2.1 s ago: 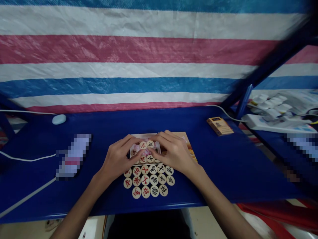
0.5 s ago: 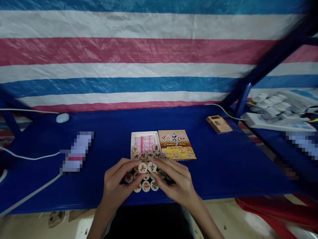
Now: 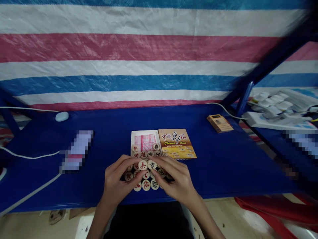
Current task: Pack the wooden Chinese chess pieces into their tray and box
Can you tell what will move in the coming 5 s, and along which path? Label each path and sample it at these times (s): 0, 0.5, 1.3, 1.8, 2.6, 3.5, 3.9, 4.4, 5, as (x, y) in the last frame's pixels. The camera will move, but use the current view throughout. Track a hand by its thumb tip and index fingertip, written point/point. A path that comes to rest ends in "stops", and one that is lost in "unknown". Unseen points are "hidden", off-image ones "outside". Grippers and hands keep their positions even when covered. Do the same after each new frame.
wooden chess piece, red soldier: (143, 165) (141, 166) (137, 175) stops
wooden chess piece, black soldier: (152, 164) (154, 165) (163, 175) (163, 173) stops
wooden chess piece, red cannon: (144, 155) (144, 155) (144, 155) (144, 155) (144, 155) (144, 155) (143, 151) (143, 141) (144, 160)
wooden chess piece, black soldier: (151, 154) (151, 154) (151, 154) (151, 154) (151, 154) (151, 154) (150, 151) (153, 143) (154, 159)
left hand: (143, 170)/(142, 161) (140, 171)/(138, 163) (132, 182)/(136, 173) (131, 180)/(135, 173) (135, 148)/(138, 146) (144, 153)/(144, 146) (144, 156)/(143, 149) (142, 146)/(144, 139) (146, 166)/(143, 156)
right hand: (156, 171)/(150, 158) (158, 172)/(153, 160) (169, 183)/(163, 171) (169, 182)/(164, 171) (163, 156)/(158, 152) (153, 149)/(153, 147) (152, 154)/(152, 148) (155, 148)/(153, 141) (157, 165)/(154, 153)

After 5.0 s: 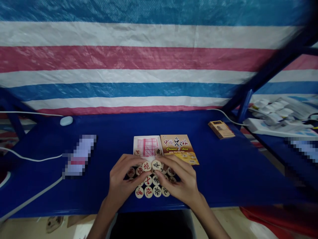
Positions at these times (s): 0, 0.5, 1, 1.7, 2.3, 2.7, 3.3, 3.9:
wooden chess piece, red cannon: (147, 167) (144, 170) (145, 168) (144, 168) (144, 169) (131, 175) (128, 185) (131, 183)
wooden chess piece, black soldier: (157, 165) (154, 172) (154, 170) (154, 170) (154, 170) (165, 175) (176, 183) (173, 181)
left hand: (148, 172)/(146, 163) (145, 175)/(143, 166) (145, 173)/(143, 164) (145, 174)/(143, 165) (145, 174)/(142, 166) (131, 179)/(130, 170) (127, 188)/(129, 182) (128, 188)/(132, 178)
right hand: (159, 172)/(156, 159) (155, 179)/(155, 168) (156, 178)/(156, 166) (155, 176)/(155, 166) (156, 177)/(155, 166) (168, 181)/(168, 170) (177, 190)/(176, 178) (177, 190)/(177, 186)

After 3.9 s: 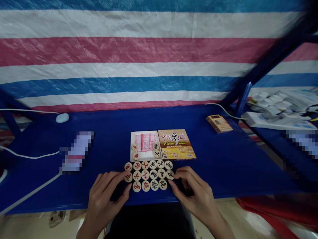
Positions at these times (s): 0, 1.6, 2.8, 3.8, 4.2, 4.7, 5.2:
wooden chess piece, red soldier: (135, 148) (135, 148) (134, 147) (138, 157) (141, 181) (143, 181) (143, 180)
wooden chess piece, black elephant: (156, 147) (156, 147) (156, 146) (158, 155) (156, 181) (153, 180) (154, 179)
left hand: (126, 182)/(130, 173) (113, 179)/(118, 175) (136, 149)/(134, 145) (138, 161)/(136, 151) (140, 186)/(140, 177) stops

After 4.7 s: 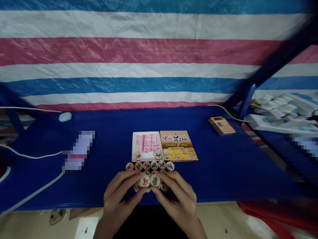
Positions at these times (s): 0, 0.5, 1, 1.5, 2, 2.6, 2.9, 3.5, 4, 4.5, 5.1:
wooden chess piece, red soldier: (145, 181) (145, 180) (145, 181) (144, 181) (147, 188) stops
wooden chess piece, black elephant: (155, 181) (155, 180) (155, 180) (154, 180) (157, 187) stops
wooden chess piece, red chariot: (138, 157) (138, 157) (138, 157) (138, 157) (138, 157) (138, 157) (138, 157) (138, 157) (139, 154) (139, 154) (140, 146)
wooden chess piece, black advisor: (158, 155) (158, 155) (158, 155) (158, 155) (158, 155) (158, 155) (158, 155) (158, 155) (158, 154) (157, 153) (157, 144)
left hand: (142, 187)/(144, 176) (142, 185)/(144, 177) (142, 186)/(144, 177) (142, 186)/(143, 176) (143, 192)/(146, 184) (139, 191)/(143, 183) (135, 150)/(135, 152) (139, 155)/(139, 150) (140, 152)/(139, 148) (140, 157)/(138, 152) (139, 149)/(141, 144)
right hand: (157, 188)/(156, 174) (158, 187)/(157, 173) (159, 187)/(157, 173) (159, 187)/(157, 174) (162, 193)/(159, 181) (166, 194)/(162, 180) (164, 151)/(162, 150) (159, 154)/(157, 150) (158, 153)/(157, 149) (158, 157)/(159, 152) (158, 147)/(157, 143)

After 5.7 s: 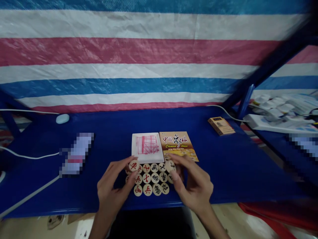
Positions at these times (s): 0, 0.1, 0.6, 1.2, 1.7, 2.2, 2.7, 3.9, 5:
wooden chess piece, red chariot: (134, 166) (133, 174) (144, 185) (143, 187) (143, 187) (144, 187) (145, 188) (144, 187) (143, 185)
wooden chess piece, black advisor: (170, 166) (169, 176) (155, 185) (153, 187) (153, 189) (155, 187) (156, 187) (154, 184) (154, 184)
left hand: (133, 171)/(133, 159) (134, 178)/(133, 167) (146, 191)/(144, 180) (143, 189)/(142, 182) (144, 192)/(141, 182) (141, 191)/(141, 183) (143, 191)/(143, 184) (145, 191)/(142, 184) (143, 188)/(141, 182)
right hand: (172, 172)/(171, 157) (168, 182)/(168, 168) (156, 192)/(155, 177) (155, 193)/(153, 180) (153, 197)/(153, 184) (155, 194)/(156, 181) (155, 195)/(156, 178) (158, 191)/(156, 175) (157, 191)/(155, 176)

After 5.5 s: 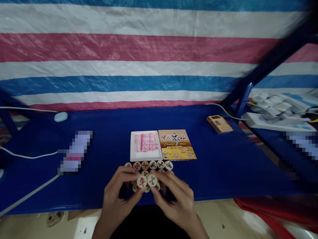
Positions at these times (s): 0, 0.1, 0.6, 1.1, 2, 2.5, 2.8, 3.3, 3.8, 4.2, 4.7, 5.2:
wooden chess piece, red chariot: (142, 182) (142, 181) (141, 182) (141, 183) (141, 181) (133, 183) (133, 188) (136, 187) stops
wooden chess piece, black advisor: (152, 181) (152, 181) (151, 183) (151, 182) (152, 181) (160, 180) (169, 188) (164, 185) stops
left hand: (141, 185)/(140, 178) (141, 185)/(140, 178) (141, 186)/(138, 179) (141, 185)/(139, 178) (142, 184)/(140, 177) (132, 187)/(131, 178) (128, 192)/(131, 184) (130, 192)/(136, 183) (127, 192)/(129, 180) (133, 129)/(130, 134) stops
right hand: (156, 188)/(153, 173) (156, 188)/(153, 173) (153, 189)/(153, 177) (155, 187)/(153, 175) (156, 187)/(153, 175) (163, 187)/(161, 175) (172, 194)/(170, 184) (170, 193)/(167, 184) (174, 192)/(169, 181) (155, 141)/(152, 138) (152, 143)/(150, 138) (152, 141)/(151, 139)

